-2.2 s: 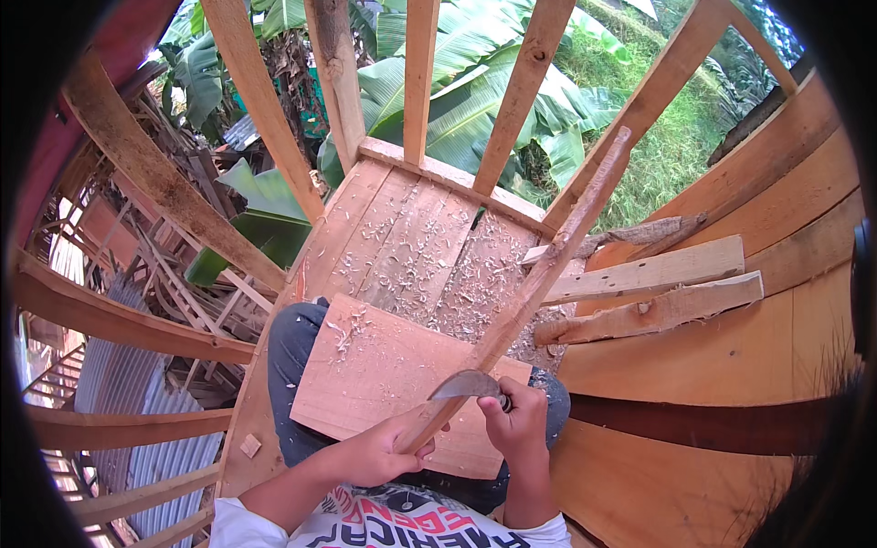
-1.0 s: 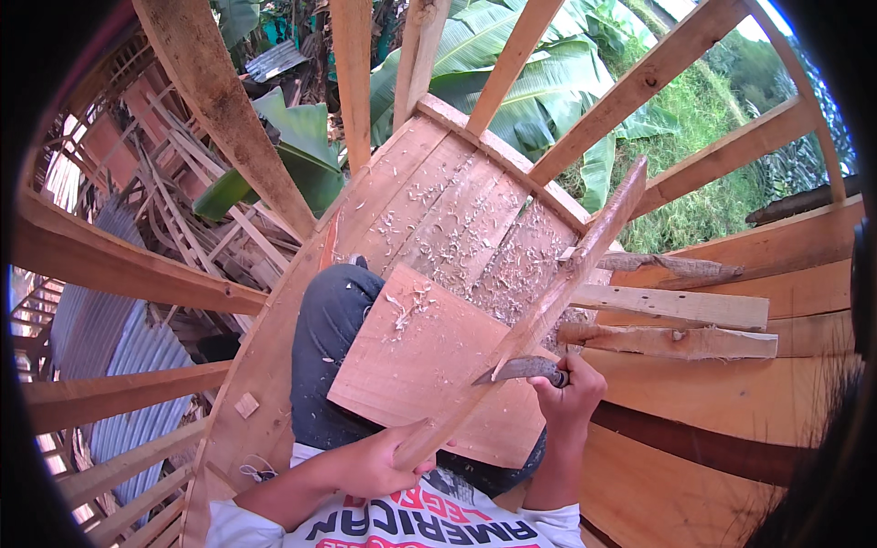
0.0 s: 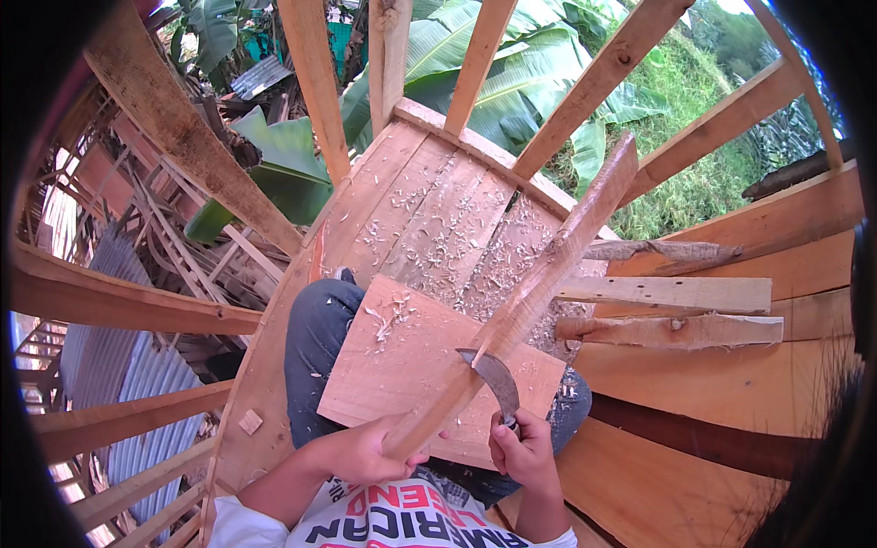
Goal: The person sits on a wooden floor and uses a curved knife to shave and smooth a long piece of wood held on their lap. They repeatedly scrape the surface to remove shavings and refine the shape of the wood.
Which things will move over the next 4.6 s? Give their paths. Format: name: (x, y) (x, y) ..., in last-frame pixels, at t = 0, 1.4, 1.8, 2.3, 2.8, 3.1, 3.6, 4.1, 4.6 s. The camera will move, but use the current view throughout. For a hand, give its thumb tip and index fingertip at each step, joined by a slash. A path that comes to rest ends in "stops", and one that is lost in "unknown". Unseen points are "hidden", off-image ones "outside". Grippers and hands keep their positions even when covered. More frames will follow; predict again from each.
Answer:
long wooden stave: (523, 304) (574, 336) (570, 327) (552, 352) (550, 341) (546, 337) (550, 341) (541, 328) (536, 331)
curved knife: (500, 382) (531, 390) (520, 398) (547, 408) (515, 384) (499, 388) (608, 362) (522, 377) (584, 352)
left hand: (414, 474)/(444, 437) (434, 486)/(480, 455) (428, 493)/(464, 459) (421, 499)/(453, 469) (418, 493)/(456, 462) (416, 489)/(452, 455) (420, 489)/(459, 460) (419, 479)/(453, 447) (411, 471)/(431, 440)
right hand: (494, 424)/(490, 431) (509, 424)/(518, 426) (527, 444)/(514, 454) (547, 449)/(540, 453) (516, 431)/(509, 444) (507, 433)/(502, 441) (574, 394)/(569, 397) (518, 420)/(513, 432) (570, 396)/(562, 404)

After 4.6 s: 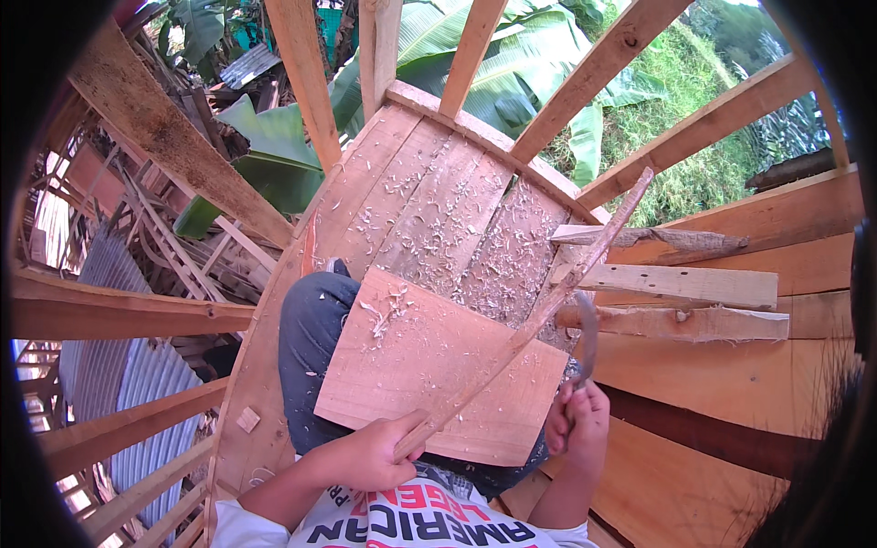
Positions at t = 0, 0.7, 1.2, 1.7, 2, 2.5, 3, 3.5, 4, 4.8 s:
long wooden stave: (537, 321) (450, 338) (450, 338) (451, 360) (454, 345) (456, 349) (462, 352) (469, 365) stops
curved knife: (588, 342) (469, 393) (439, 410) (581, 346) (432, 430) (570, 331) (433, 440) (582, 358) (457, 432) (462, 423)
left hand: (412, 468)/(431, 435) (373, 465)/(346, 420) (372, 468)/(340, 433) (365, 485)/(336, 452) (377, 472)/(340, 441) (371, 481)/(340, 451) (383, 484)/(343, 446) (379, 489)/(343, 455) (380, 485)/(347, 449) (387, 487)/(359, 450)
right hand: (574, 388)/(565, 396) (483, 419)/(487, 413) (458, 427)/(476, 427) (575, 368)/(578, 383) (454, 446)/(470, 445) (575, 361)/(578, 380) (446, 455)/(473, 456) (571, 375)/(585, 398) (455, 444)/(496, 442) (460, 433)/(501, 433)

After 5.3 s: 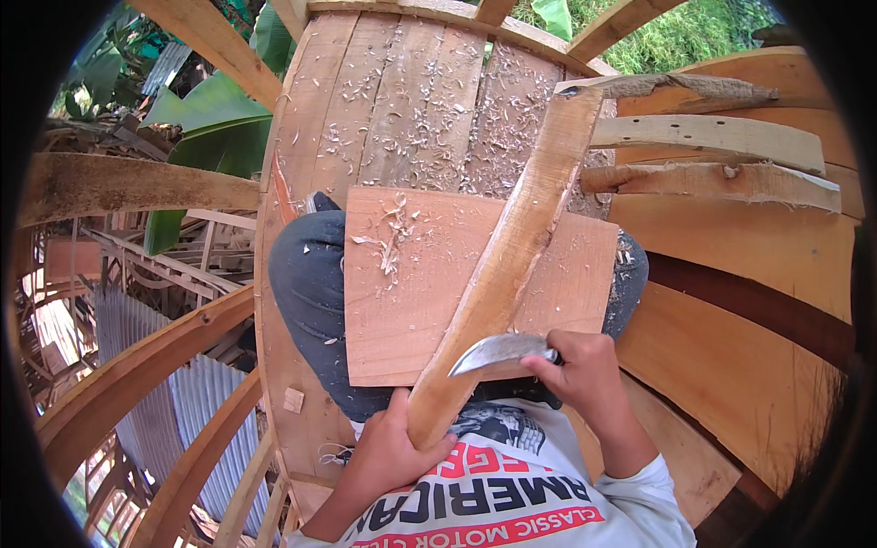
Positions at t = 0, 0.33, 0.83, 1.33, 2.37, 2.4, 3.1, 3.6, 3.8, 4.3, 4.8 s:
long wooden stave: (510, 258) (502, 262) (493, 250) (531, 239) (585, 199) (584, 196) (576, 218) (592, 262) (550, 212) (570, 218) (574, 236)
curved knife: (513, 347) (622, 210) (579, 243) (554, 300) (559, 288) (562, 281) (546, 303) (677, 220) (594, 271) (542, 291) (534, 316)
left hand: (455, 437)/(416, 404) (449, 444)/(415, 414) (452, 437)/(417, 402) (454, 434)/(418, 390) (493, 406)/(484, 387) (492, 407)/(483, 386) (474, 408)/(462, 366) (470, 449)/(461, 413) (454, 411)/(437, 373) (470, 408)/(457, 369) (469, 418)/(457, 371)
right hand: (527, 351)/(562, 347) (617, 239)/(633, 261) (587, 268)/(607, 289) (524, 314)/(524, 279) (559, 309)/(591, 302) (560, 306)/(593, 299) (552, 323)/(586, 315) (671, 226)/(661, 259) (597, 286)/(606, 299) (564, 288)/(587, 289) (540, 337)/(579, 327)

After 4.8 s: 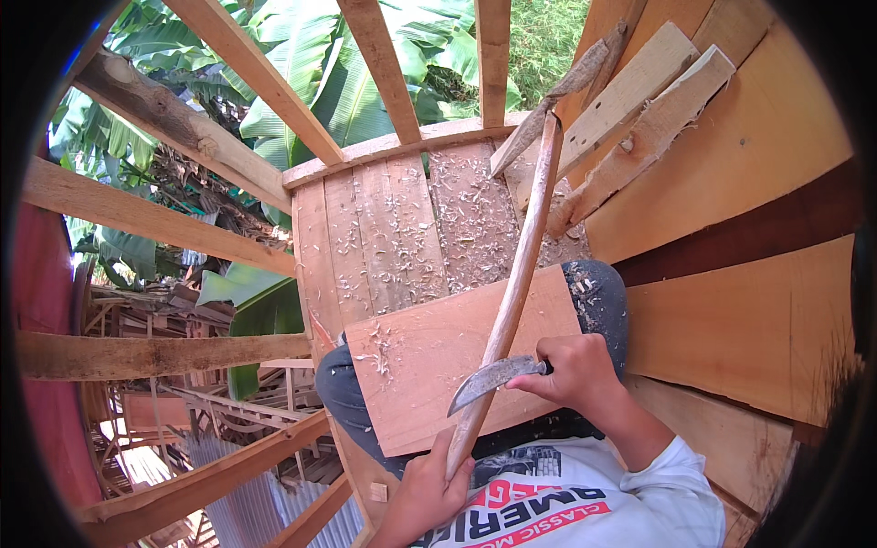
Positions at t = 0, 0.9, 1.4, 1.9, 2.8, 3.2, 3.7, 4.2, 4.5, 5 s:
long wooden stave: (515, 296) (494, 308) (516, 306) (504, 289) (492, 281) (496, 287) (475, 285) (506, 316) (479, 287) (491, 281)
curved knife: (504, 371) (529, 288) (502, 341) (528, 307) (512, 347) (534, 310) (538, 315) (596, 217) (519, 334) (510, 355)
left hand: (472, 463)/(457, 430) (460, 469)/(443, 448) (470, 468)/(453, 444) (458, 450)/(447, 423) (455, 467)/(445, 418) (458, 483)/(451, 447) (436, 481)/(430, 430) (447, 504)/(452, 460) (428, 484)/(425, 439) (444, 479)/(421, 427)
right hand: (510, 386)/(555, 364) (529, 304)/(570, 303) (512, 351)/(552, 341) (508, 324)/(507, 300) (511, 370)/(559, 337) (529, 324)/(584, 305) (533, 331)/(563, 334) (590, 235)/(618, 261) (515, 351)/(549, 341) (512, 377)/(568, 340)

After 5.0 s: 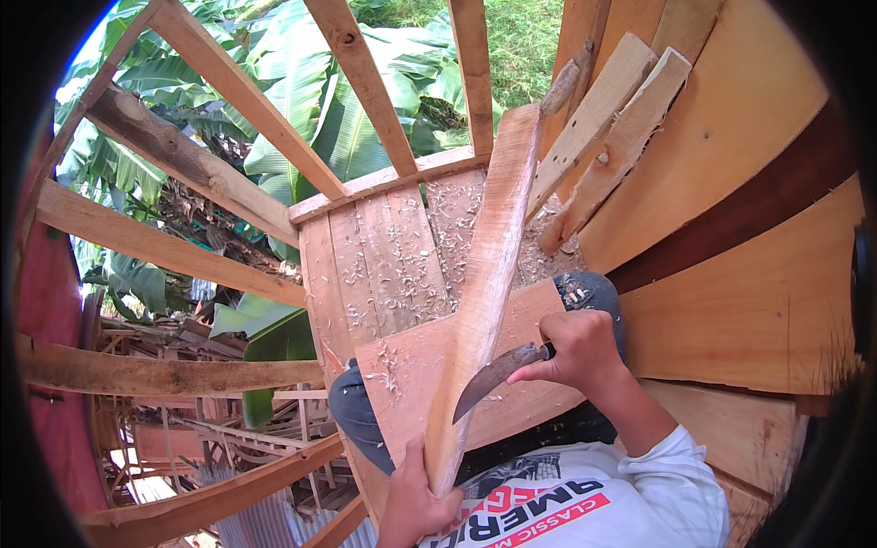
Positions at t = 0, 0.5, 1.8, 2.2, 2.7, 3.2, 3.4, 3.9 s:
long wooden stave: (484, 299) (512, 323) (522, 319) (513, 290) (506, 299) (516, 299) (507, 291) (510, 290)
curved knife: (506, 364) (609, 203) (631, 205) (532, 358) (523, 380) (556, 295) (533, 343) (546, 294)
left hand: (453, 487)/(428, 439) (454, 514)/(438, 467) (487, 499)/(449, 455) (490, 470)/(454, 425) (491, 477)/(455, 433) (507, 471)/(470, 428) (501, 469)/(458, 429) (495, 467)/(458, 420)
right hand: (509, 384)/(560, 347) (601, 218)/(626, 254) (617, 213)/(631, 244) (529, 366)/(566, 344) (519, 387)/(555, 358) (550, 312)/(589, 300) (531, 358)/(567, 338) (543, 312)/(573, 313)

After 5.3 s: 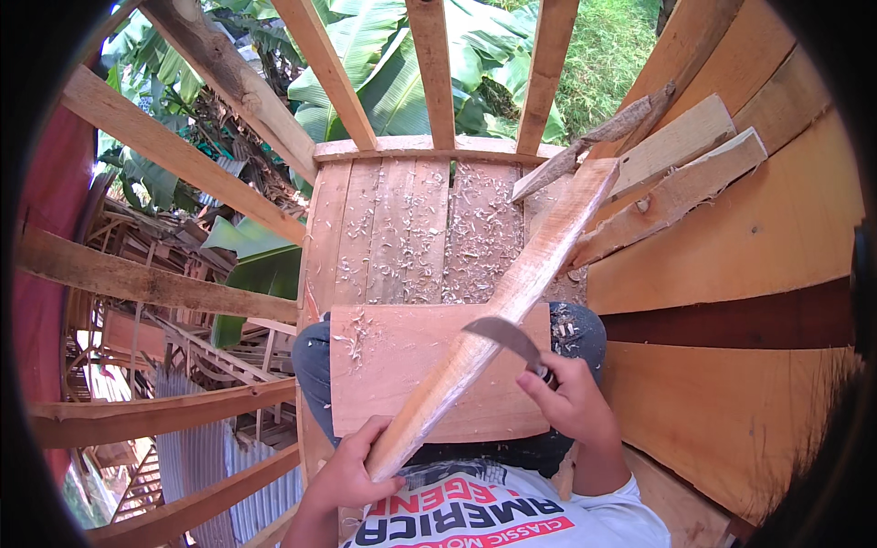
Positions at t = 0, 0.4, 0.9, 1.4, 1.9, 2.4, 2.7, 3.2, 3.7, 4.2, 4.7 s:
long wooden stave: (499, 318) (449, 367) (452, 378) (451, 380) (437, 390) (433, 386) (437, 385) (442, 382) (445, 379) (455, 369) (457, 363)
curved knife: (519, 342) (438, 434) (438, 433) (450, 423) (467, 360) (473, 353) (462, 363) (424, 427) (542, 318) (432, 412) (511, 335)
left hand: (403, 482)/(399, 427) (390, 519)/(391, 480) (397, 514)/(399, 478) (394, 515)/(401, 480) (380, 513)/(397, 488) (367, 508)/(390, 485) (370, 503)/(393, 481) (375, 496)/(400, 478) (367, 497)/(396, 481) (367, 488)/(401, 477) (363, 481)/(404, 477)
right hand: (519, 374)/(527, 381) (475, 444)/(462, 448) (469, 451)/(459, 462) (479, 448)/(470, 456) (488, 398)/(479, 406) (495, 387)/(480, 393) (486, 397)/(479, 406) (454, 448)/(445, 456) (552, 353)/(541, 359) (462, 436)/(455, 441) (524, 375)/(517, 374)

